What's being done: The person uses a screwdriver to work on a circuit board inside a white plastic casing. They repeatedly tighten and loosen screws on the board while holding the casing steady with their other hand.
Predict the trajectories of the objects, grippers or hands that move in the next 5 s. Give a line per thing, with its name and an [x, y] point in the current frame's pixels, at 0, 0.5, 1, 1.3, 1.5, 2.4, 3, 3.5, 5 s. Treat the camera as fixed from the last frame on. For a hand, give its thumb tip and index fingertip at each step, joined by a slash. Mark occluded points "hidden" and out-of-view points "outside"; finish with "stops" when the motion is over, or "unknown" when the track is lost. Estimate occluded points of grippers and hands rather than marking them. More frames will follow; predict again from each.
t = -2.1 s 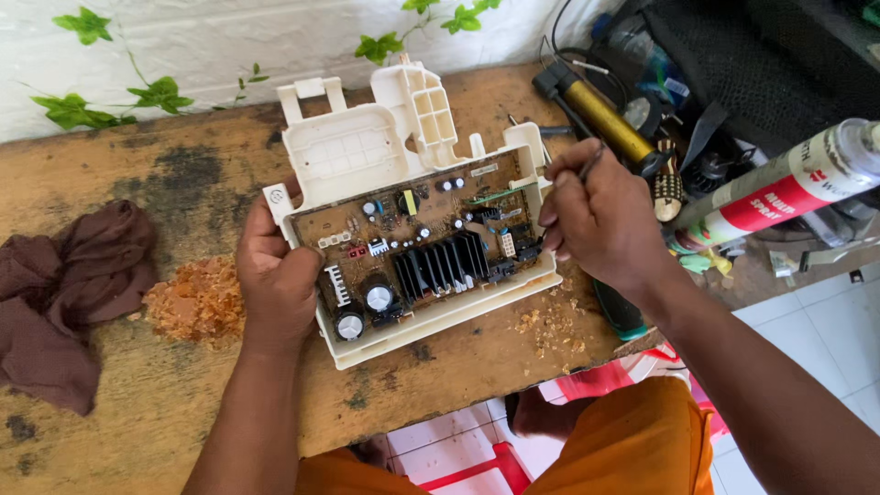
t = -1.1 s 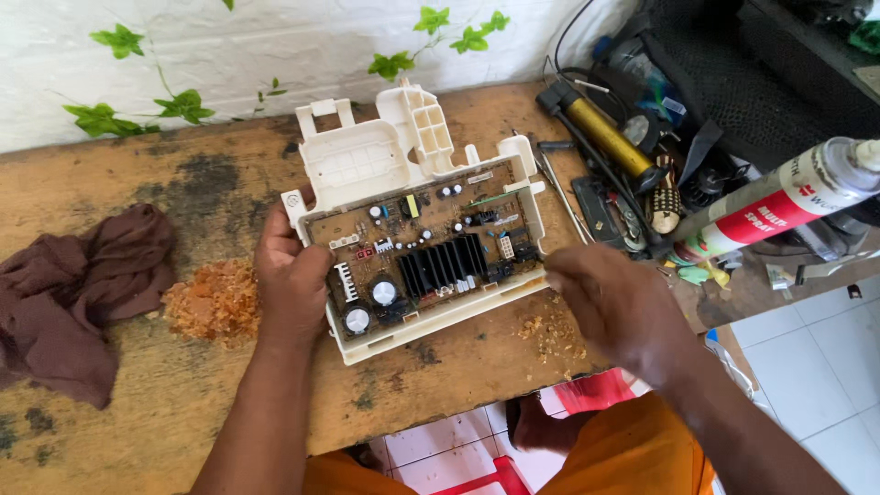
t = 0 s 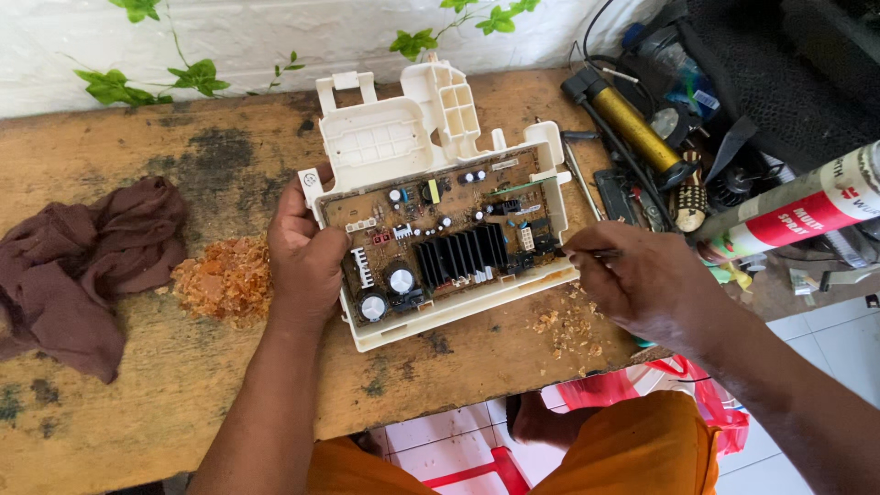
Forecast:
thin metal screwdriver-like tool: [591, 250] [615, 225] [598, 214] [587, 206] [590, 204] [605, 205] [625, 253] [610, 202] [639, 258]
left hand: [344, 231]/[337, 170] [345, 224]/[339, 172] [345, 228]/[338, 169] [342, 242]/[332, 167] [343, 243]/[331, 165] [342, 236]/[334, 173] [338, 234]/[328, 171] [337, 248]/[324, 170] [340, 243]/[329, 169]
right hand: [581, 261]/[573, 254] [608, 227]/[590, 250] [553, 246]/[556, 256] [575, 214]/[571, 217] [576, 214]/[578, 221] [581, 209]/[578, 215] [600, 244]/[595, 247] [587, 202]/[583, 200] [636, 241]/[624, 235]

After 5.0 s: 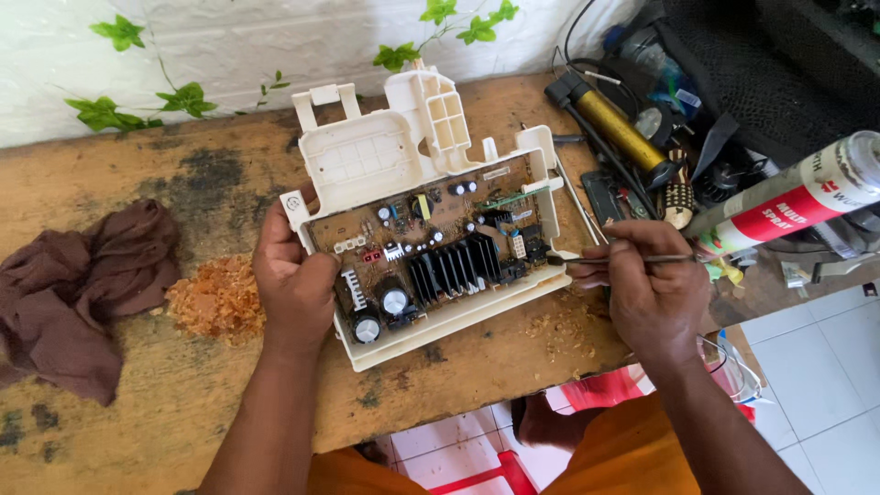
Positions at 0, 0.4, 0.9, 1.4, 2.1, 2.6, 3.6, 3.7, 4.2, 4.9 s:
thin metal screwdriver-like tool: [624, 260] [618, 264] [584, 239] [621, 252] [589, 212] [582, 262] [609, 235] [605, 234] [607, 237] [599, 262]
right hand: [620, 243]/[609, 237] [603, 260]/[591, 251] [577, 239]/[580, 236] [596, 247]/[600, 231] [570, 203]/[570, 213] [580, 265]/[574, 254] [589, 225]/[580, 229] [597, 224]/[589, 220] [599, 220]/[599, 214] [571, 249]/[577, 246]

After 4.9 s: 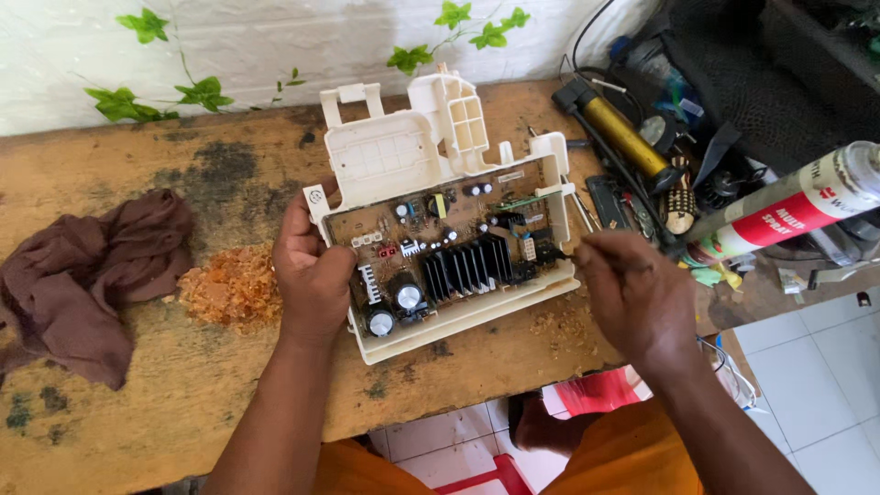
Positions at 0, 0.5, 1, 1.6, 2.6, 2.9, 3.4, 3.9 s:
thin metal screwdriver-like tool: [605, 260] [610, 219] [628, 262] [613, 235] [599, 242] [609, 225] [574, 285] [610, 236]
right hand: [578, 246]/[584, 245] [583, 213]/[576, 213] [610, 249]/[608, 247] [592, 227]/[592, 227] [583, 237]/[584, 236] [589, 216]/[581, 217] [589, 307]/[573, 291] [586, 223]/[588, 223]

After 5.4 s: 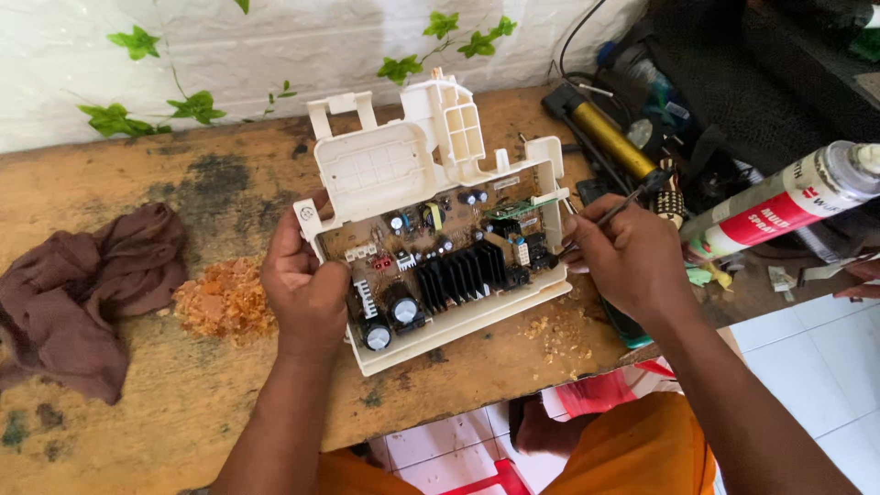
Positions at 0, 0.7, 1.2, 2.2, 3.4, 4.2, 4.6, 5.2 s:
white plastic casing with circuit board: [435, 239] [435, 240] [433, 239] [437, 241] [448, 240] [450, 244] [452, 241] [451, 249]
thin metal screwdriver-like tool: [601, 220] [595, 274] [599, 288] [594, 240] [626, 275] [627, 241] [621, 294] [621, 284]
left hand: [341, 265]/[318, 188] [343, 263]/[321, 187] [340, 262]/[318, 184] [341, 265]/[322, 191] [358, 266]/[329, 185] stops
right hand: [569, 221]/[572, 230] [562, 266]/[574, 273] [571, 281]/[568, 273] [576, 230]/[574, 241] [604, 269]/[600, 261] [601, 241]/[594, 241] [590, 292]/[590, 275] [596, 280]/[592, 275]

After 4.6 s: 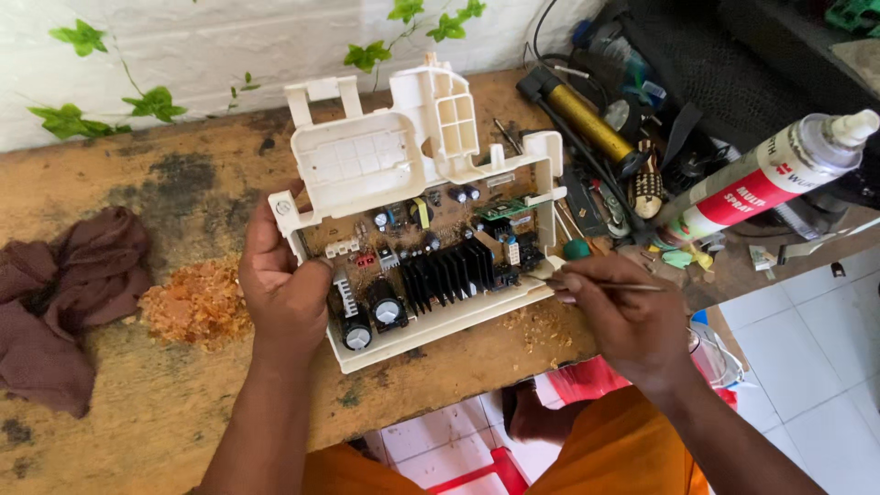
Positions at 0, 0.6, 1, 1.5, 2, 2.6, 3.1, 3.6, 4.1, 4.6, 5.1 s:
white plastic casing with circuit board: [421, 237] [420, 244] [421, 245] [420, 241] [412, 236] [409, 231] [412, 234] [408, 230] stops
thin metal screwdriver-like tool: [594, 285] [594, 274] [589, 277] [567, 257] [583, 281] [581, 257] [592, 219] [591, 238] [577, 213] [551, 179] [591, 211]
left hand: [327, 266]/[290, 182] [327, 270]/[292, 184] [327, 266]/[291, 182] [326, 265]/[292, 182] [320, 262]/[284, 183] [318, 260]/[294, 189] [321, 259]/[290, 190] [312, 253]/[289, 189] stops
right hand: [564, 283]/[564, 266] [569, 271]/[565, 266] [550, 275]/[544, 273] [548, 253]/[562, 259] [557, 271]/[553, 269] [567, 249]/[558, 234] [579, 206]/[557, 209] [569, 234]/[556, 236] [552, 207]/[556, 180] [527, 184]/[540, 215] [574, 218]/[558, 234]

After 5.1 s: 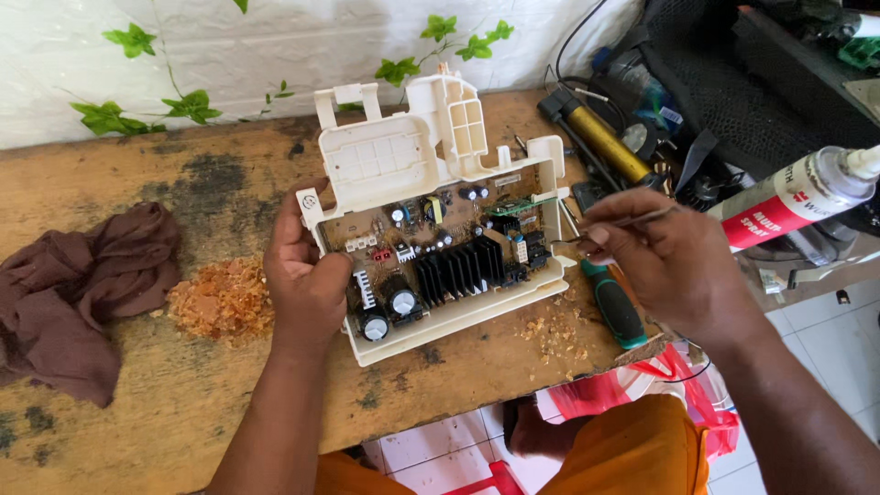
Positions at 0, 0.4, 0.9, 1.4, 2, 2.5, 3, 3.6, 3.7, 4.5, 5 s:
thin metal screwdriver-like tool: [615, 226] [606, 219] [578, 198] [555, 223] [601, 225] [586, 230] [626, 225] [590, 229] [606, 217] [597, 212] [577, 219]
right hand: [599, 232]/[581, 246] [591, 222]/[583, 219] [564, 198]/[568, 199] [546, 205]/[557, 205] [586, 236]/[572, 229] [570, 234]/[566, 241] [603, 216]/[613, 225] [572, 217]/[566, 216] [579, 210]/[581, 207] [578, 202]/[578, 187] [564, 224]/[566, 219]

